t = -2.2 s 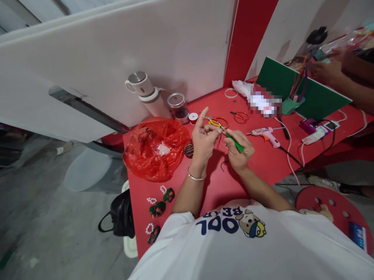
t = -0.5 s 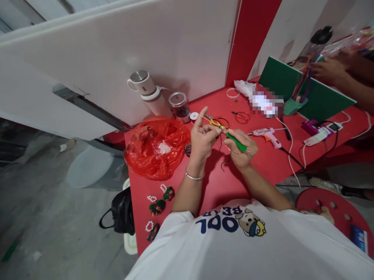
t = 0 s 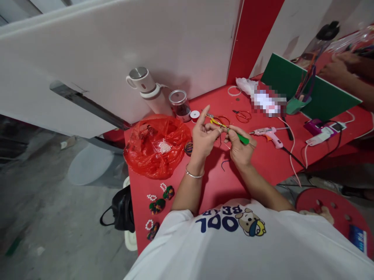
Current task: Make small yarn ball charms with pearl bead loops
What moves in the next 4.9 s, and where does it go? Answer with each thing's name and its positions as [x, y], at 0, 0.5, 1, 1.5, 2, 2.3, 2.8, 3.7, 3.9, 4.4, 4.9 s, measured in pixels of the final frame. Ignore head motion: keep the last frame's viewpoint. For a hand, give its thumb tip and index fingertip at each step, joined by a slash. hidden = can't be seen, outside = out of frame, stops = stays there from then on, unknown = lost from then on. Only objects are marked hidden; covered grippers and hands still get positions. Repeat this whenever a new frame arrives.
green-handled crochet hook: [240, 137] [243, 141] [247, 141] [240, 136] [242, 133] [238, 137] [243, 136] [245, 137] [242, 134] [241, 132] [237, 134]
small tan yarn crochet piece: [223, 130] [221, 131] [217, 134] [223, 132] [223, 129] [222, 129] [219, 135] [218, 138] [224, 132] [221, 130] [222, 129]
left hand: [224, 129]/[208, 103] [221, 131]/[212, 108] [217, 135]/[219, 118] [225, 132]/[221, 110] [224, 128]/[210, 103] [223, 126]/[203, 103] [219, 136]/[213, 110] [220, 139]/[225, 121] [225, 135]/[225, 116] [223, 129]/[221, 115] [222, 127]/[211, 106]
right hand: [229, 129]/[226, 126] [229, 136]/[229, 132] [232, 141]/[232, 138] [229, 134]/[228, 129] [233, 127]/[229, 125] [231, 132]/[230, 126] [231, 135]/[230, 130] [238, 136]/[234, 135] [237, 130]/[233, 129] [237, 125]/[232, 126] [229, 130]/[227, 125]

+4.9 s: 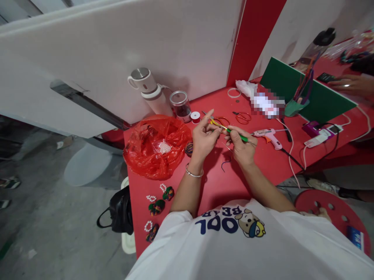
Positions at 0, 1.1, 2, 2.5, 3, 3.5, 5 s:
green-handled crochet hook: [238, 135] [244, 140] [237, 136] [237, 134] [237, 135] [243, 136] [246, 142]
small tan yarn crochet piece: [223, 130] [217, 137] [221, 133] [221, 131] [221, 128] [220, 134] [216, 138]
left hand: [223, 128]/[212, 107] [218, 137]/[220, 118] [222, 133]/[221, 113] [220, 130]/[213, 107] [221, 127]/[208, 106] [220, 135]/[220, 114] [215, 139]/[219, 126]
right hand: [231, 131]/[228, 126] [231, 140]/[230, 134] [233, 132]/[229, 130] [233, 128]/[228, 127] [236, 126]/[230, 126] [235, 133]/[233, 130] [235, 139]/[232, 136]

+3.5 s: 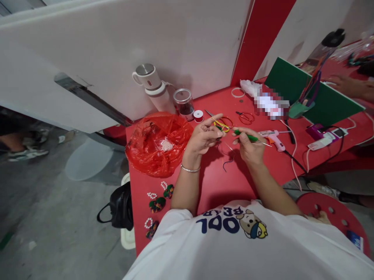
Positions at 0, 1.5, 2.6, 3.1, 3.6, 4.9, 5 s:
green-handled crochet hook: [247, 136] [250, 142] [242, 138] [242, 137] [237, 141] [244, 150] [244, 150]
left hand: [225, 135]/[224, 114] [219, 139]/[223, 126] [227, 129]/[223, 112] [227, 130]/[220, 107] [223, 126]/[213, 106] [221, 137]/[225, 122] [221, 137]/[225, 122]
right hand: [240, 133]/[237, 130] [239, 140]/[237, 136] [239, 135]/[234, 129] [240, 131]/[231, 129] [231, 140]/[230, 132] [233, 151]/[227, 150] [234, 152]/[227, 150]

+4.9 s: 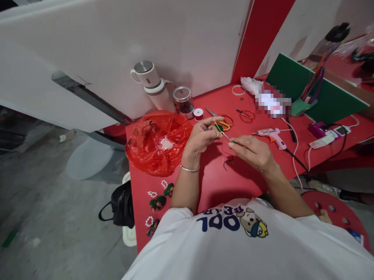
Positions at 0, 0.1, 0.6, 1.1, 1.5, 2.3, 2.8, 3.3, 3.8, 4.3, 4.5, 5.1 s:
green-handled crochet hook: [244, 149] [244, 149] [240, 153] [246, 137] [247, 138] [243, 143] [245, 147] [244, 149] [250, 149] [239, 147] [239, 146] [242, 144]
left hand: [221, 135]/[225, 120] [221, 136]/[225, 120] [224, 134]/[225, 113] [228, 132]/[223, 109] [228, 132]/[221, 107] [224, 130]/[219, 108] [223, 134]/[224, 114] [223, 135]/[226, 118] [222, 135]/[226, 119] [221, 133]/[222, 113] [224, 133]/[222, 110] [226, 130]/[221, 111]
right hand: [234, 150]/[227, 149] [234, 150]/[228, 149] [231, 147]/[229, 141] [243, 130]/[234, 131] [245, 128]/[236, 131] [237, 140]/[233, 135] [235, 149]/[230, 144] [236, 151]/[228, 148] [239, 148]/[233, 143] [230, 148]/[224, 143] [231, 145]/[225, 141] [233, 143]/[229, 137]

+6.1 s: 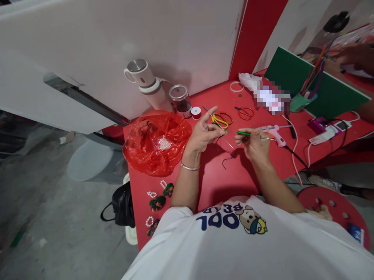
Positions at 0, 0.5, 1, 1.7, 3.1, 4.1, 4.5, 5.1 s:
green-handled crochet hook: [250, 135] [241, 133] [238, 137] [245, 140] [246, 136] [245, 135] [243, 135] [240, 133]
small tan yarn crochet piece: [226, 132] [227, 133] [224, 126] [222, 132] [219, 127] [219, 127] [220, 128] [225, 132]
left hand: [228, 132]/[216, 106] [230, 133]/[219, 107] [227, 123]/[209, 103] [224, 132]/[217, 109] [219, 127]/[219, 123] [221, 125]/[223, 124] [223, 126]/[224, 125] [227, 131]/[223, 114]
right hand: [256, 128]/[240, 131] [242, 128]/[231, 130] [232, 131]/[230, 125] [234, 144]/[229, 141] [236, 135]/[233, 131] [235, 135]/[233, 132] [234, 134]/[231, 132] [232, 132]/[230, 128]

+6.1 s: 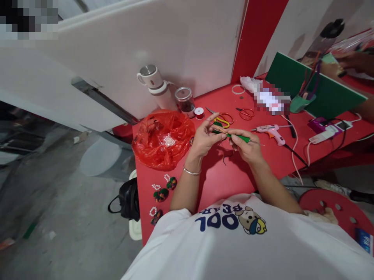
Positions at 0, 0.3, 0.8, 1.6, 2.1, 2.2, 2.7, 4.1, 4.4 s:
green-handled crochet hook: [238, 138] [234, 147] [230, 147] [235, 153] [243, 156] [243, 157] [241, 159] [241, 153] [237, 148]
small tan yarn crochet piece: [226, 136] [220, 144] [216, 145] [214, 146] [216, 148] [216, 149] [215, 149] [210, 145] [215, 146]
left hand: [229, 136]/[221, 112] [224, 143]/[212, 118] [220, 143]/[199, 117] [215, 148]/[208, 122] [212, 150]/[218, 131] [212, 151]/[219, 133] [213, 151]/[218, 136] [209, 147]/[213, 135] [216, 147]/[218, 132]
right hand: [231, 136]/[227, 132] [225, 146]/[220, 143] [222, 145]/[218, 141] [227, 154]/[222, 149] [234, 158]/[227, 155] [235, 159]/[227, 157] [234, 162]/[225, 160] [230, 154]/[226, 148] [229, 147]/[225, 143]

